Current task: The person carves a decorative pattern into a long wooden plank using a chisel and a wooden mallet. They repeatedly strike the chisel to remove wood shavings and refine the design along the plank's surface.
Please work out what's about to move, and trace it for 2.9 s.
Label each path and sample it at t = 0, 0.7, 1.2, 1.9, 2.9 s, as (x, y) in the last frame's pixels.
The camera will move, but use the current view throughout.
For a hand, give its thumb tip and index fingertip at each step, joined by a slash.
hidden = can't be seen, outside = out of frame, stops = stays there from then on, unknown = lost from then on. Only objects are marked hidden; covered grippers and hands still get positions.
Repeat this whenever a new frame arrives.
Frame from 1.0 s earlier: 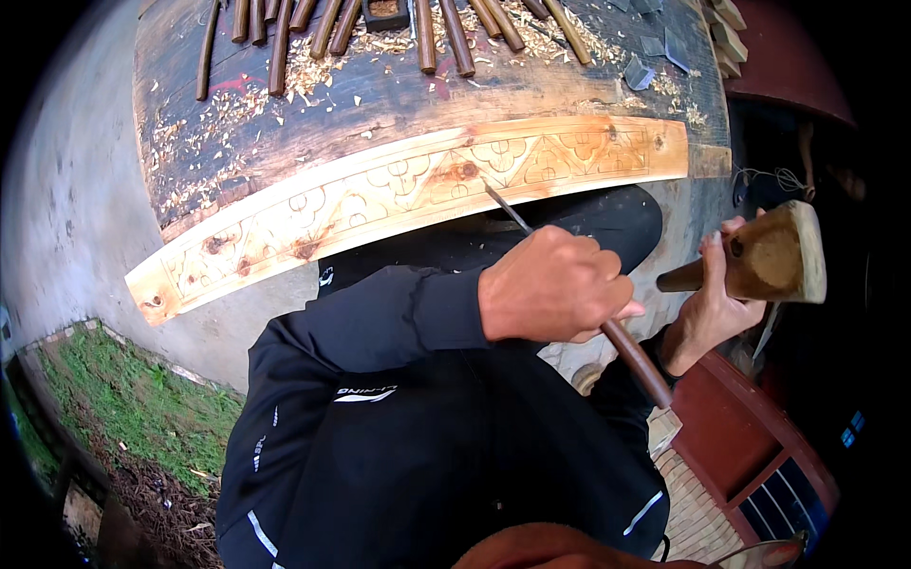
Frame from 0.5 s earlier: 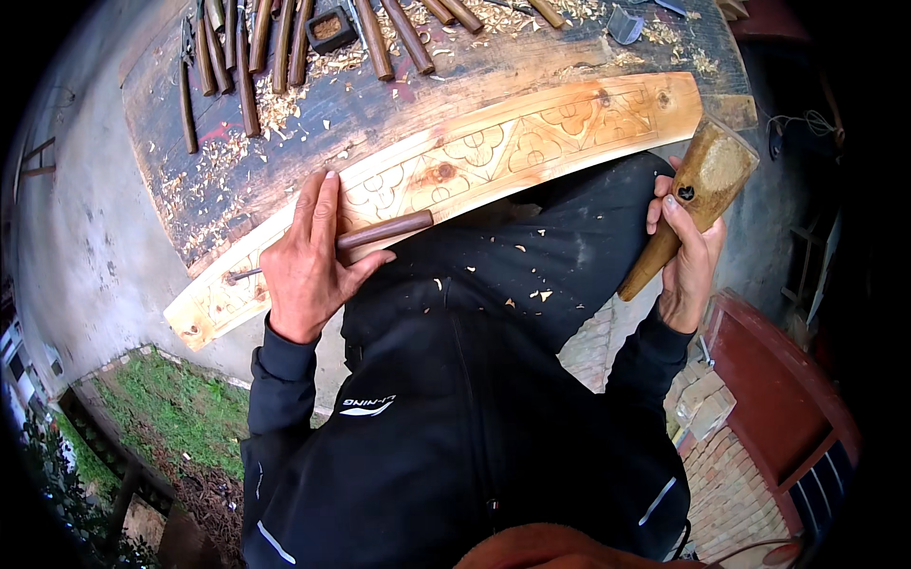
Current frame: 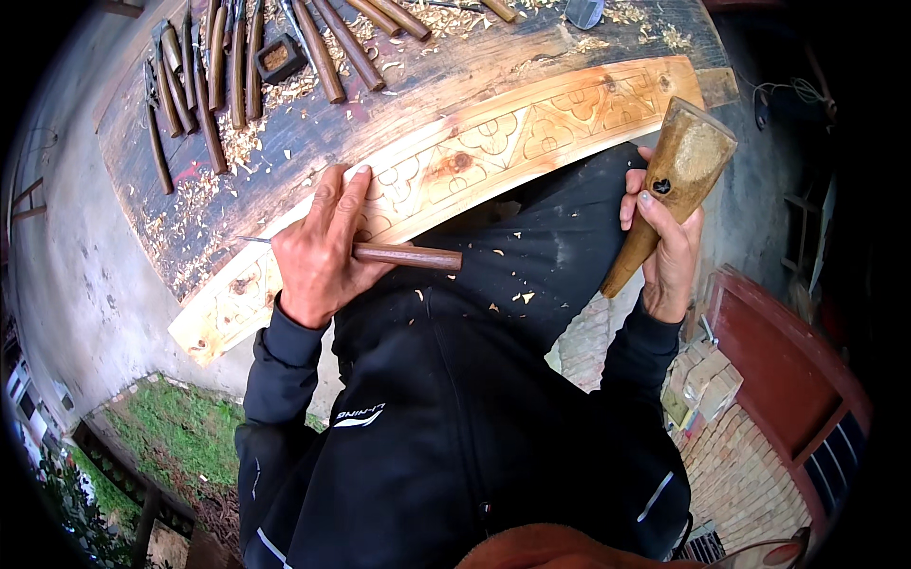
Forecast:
chisel with brown wooden handle: (356, 252) (618, 231) (603, 201) (600, 165) (610, 182)
wooden mallet: (673, 185) (673, 177) (673, 175) (670, 175) (832, 221)
left hand: (399, 242)/(363, 169) (660, 241)/(633, 220) (653, 205)/(613, 191) (639, 158)/(600, 154) (652, 161)/(593, 173)
right hand: (643, 192)/(644, 150) (641, 191)/(647, 154) (639, 198)/(643, 161) (633, 198)/(642, 159) (800, 190)/(851, 207)

